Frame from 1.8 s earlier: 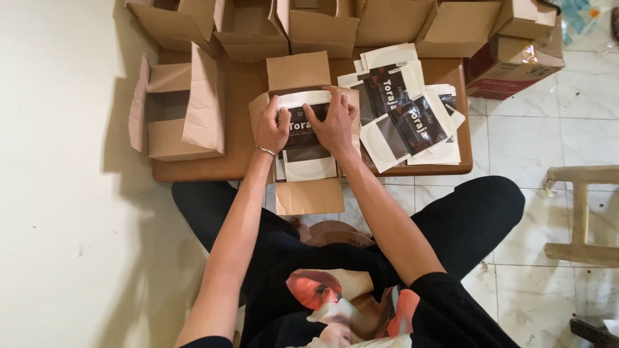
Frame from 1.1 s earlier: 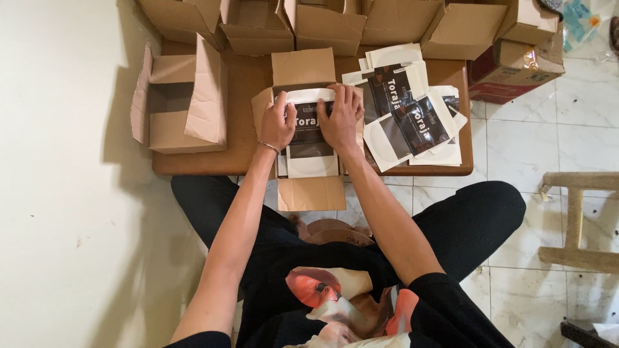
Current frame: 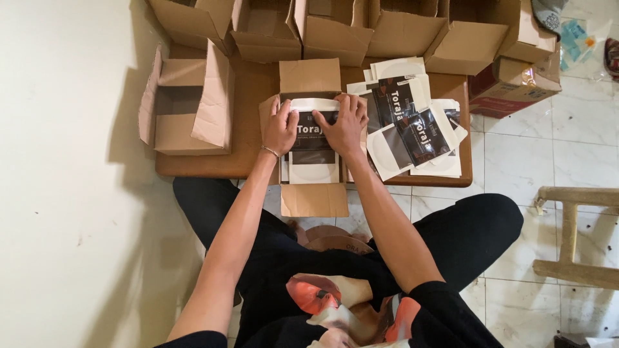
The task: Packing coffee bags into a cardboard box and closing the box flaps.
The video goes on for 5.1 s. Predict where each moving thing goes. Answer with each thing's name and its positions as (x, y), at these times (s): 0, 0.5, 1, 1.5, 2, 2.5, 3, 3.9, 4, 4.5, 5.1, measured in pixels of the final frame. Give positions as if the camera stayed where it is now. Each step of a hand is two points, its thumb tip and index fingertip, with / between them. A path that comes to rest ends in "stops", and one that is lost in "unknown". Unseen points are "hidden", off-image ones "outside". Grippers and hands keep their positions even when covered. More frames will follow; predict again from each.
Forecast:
right hand: (324, 111)/(334, 105) (319, 112)/(335, 104) (316, 111)/(334, 103) (319, 111)/(335, 105) (315, 114)/(335, 108) (312, 115)/(335, 109) (308, 117)/(329, 103) (308, 115)/(330, 106) (306, 117)/(330, 106) (310, 114)/(331, 107) (306, 118)/(330, 108)

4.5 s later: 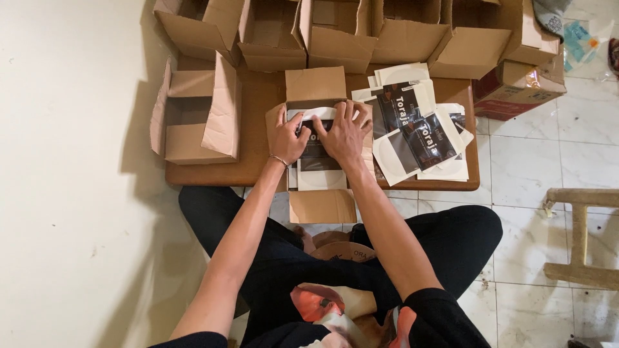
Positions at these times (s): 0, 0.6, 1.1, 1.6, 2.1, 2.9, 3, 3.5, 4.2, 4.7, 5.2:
left hand: (305, 130)/(305, 117) (307, 130)/(306, 116) (304, 127)/(304, 118) (305, 125)/(303, 117) (299, 120)/(299, 113) (306, 117)/(296, 124) (310, 118)/(294, 128) (306, 119)/(297, 127) (307, 119)/(297, 122) (306, 119)/(297, 119) (303, 120)/(297, 116)
right hand: (315, 119)/(335, 111) (310, 122)/(335, 113) (326, 123)/(335, 112) (339, 121)/(339, 108) stops

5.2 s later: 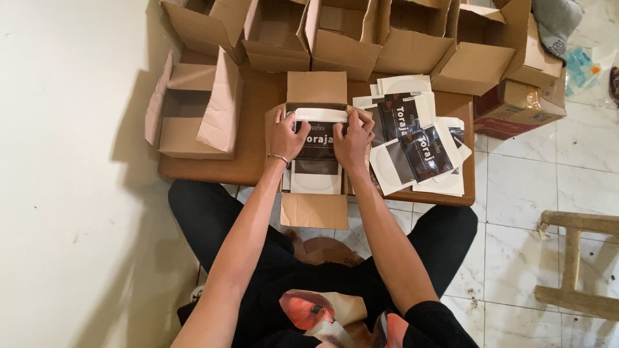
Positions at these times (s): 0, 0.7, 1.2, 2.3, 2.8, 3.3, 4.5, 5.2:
left hand: (305, 123)/(299, 119) (313, 122)/(298, 128) (314, 124)/(298, 129) (327, 127)/(298, 116) (329, 132)/(293, 110) (331, 130)/(297, 108) (328, 130)/(301, 113) (303, 120)/(297, 109)
right hand: (339, 125)/(342, 116) (340, 125)/(343, 116) (339, 126)/(342, 117) (329, 136)/(333, 121) (324, 136)/(329, 125) (323, 134)/(327, 127) (319, 137)/(325, 141) (327, 128)/(338, 118)

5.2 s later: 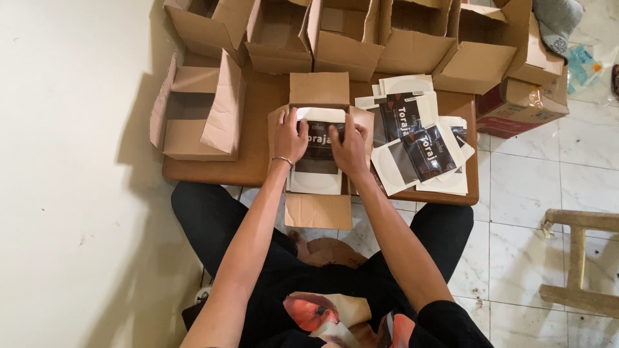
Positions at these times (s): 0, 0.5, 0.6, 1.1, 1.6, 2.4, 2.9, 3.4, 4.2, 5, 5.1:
left hand: (305, 121)/(298, 110) (306, 126)/(299, 113) (311, 129)/(301, 115) (315, 128)/(300, 115) (316, 128)/(298, 116) (308, 127)/(296, 117) (309, 127)/(297, 116) (310, 126)/(297, 114) (303, 122)/(297, 113) stops
right hand: (329, 128)/(340, 118) (334, 121)/(342, 133) (327, 124)/(339, 132) (325, 125)/(338, 135) (324, 125)/(340, 138) (331, 125)/(338, 135) (331, 125)/(340, 135) (325, 127)/(339, 135) (322, 129)/(337, 133) (336, 124)/(338, 129) (337, 122)/(337, 127)

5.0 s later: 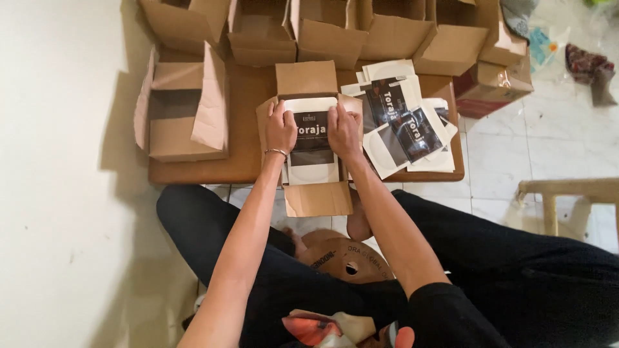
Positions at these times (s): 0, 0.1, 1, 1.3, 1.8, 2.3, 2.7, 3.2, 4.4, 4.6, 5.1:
flat black and white Toraja coffee package: (311, 139) (311, 139) (308, 146) (311, 147) (301, 129) (287, 94) (288, 97) (296, 94) (293, 99) (293, 96) (291, 92)
left hand: (289, 115)/(286, 102) (291, 115)/(282, 103) (302, 121)/(284, 108) (290, 122)/(283, 109) (278, 103)/(277, 103) (269, 72)/(263, 70) (271, 77)/(267, 74) (277, 80)/(274, 76) (291, 80)/(276, 76) (279, 76)/(275, 74) (276, 73)/(271, 70)
right hand: (328, 108)/(330, 114) (328, 107)/(329, 112) (319, 118)/(328, 124) (329, 116)/(335, 125) (386, 77)/(382, 74) (301, 65)/(296, 52) (304, 69)/(304, 66) (307, 67)/(307, 51) (305, 71)/(307, 61) (302, 72)/(307, 59) (309, 65)/(305, 57)

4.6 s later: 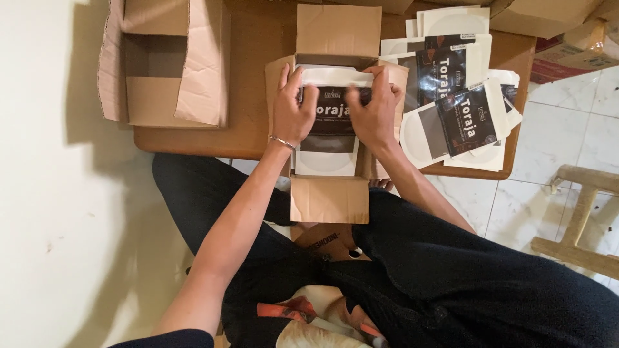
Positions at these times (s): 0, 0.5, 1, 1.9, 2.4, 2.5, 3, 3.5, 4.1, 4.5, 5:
flat black and white Toraja coffee package: (329, 121) (329, 121) (329, 122) (332, 123) (361, 111) (361, 106) (345, 112) (342, 113) (339, 117) (338, 123) (337, 125)
left hand: (314, 87)/(307, 72) (311, 88)/(303, 70) (331, 87)/(313, 85) (315, 102)/(328, 77) (343, 125)/(364, 84) (346, 115)/(363, 79) (343, 105)/(359, 73) (325, 89)/(315, 57) (320, 80)/(308, 51) (316, 96)/(317, 76) (317, 91)/(321, 84)
right hand: (349, 89)/(362, 74) (363, 88)/(360, 74) (337, 88)/(362, 77) (334, 94)/(359, 52) (365, 115)/(372, 55) (360, 120)/(372, 63) (363, 102)/(379, 63) (366, 94)/(375, 62) (367, 80)/(366, 88) (366, 95)/(360, 86) (363, 90)/(365, 100)

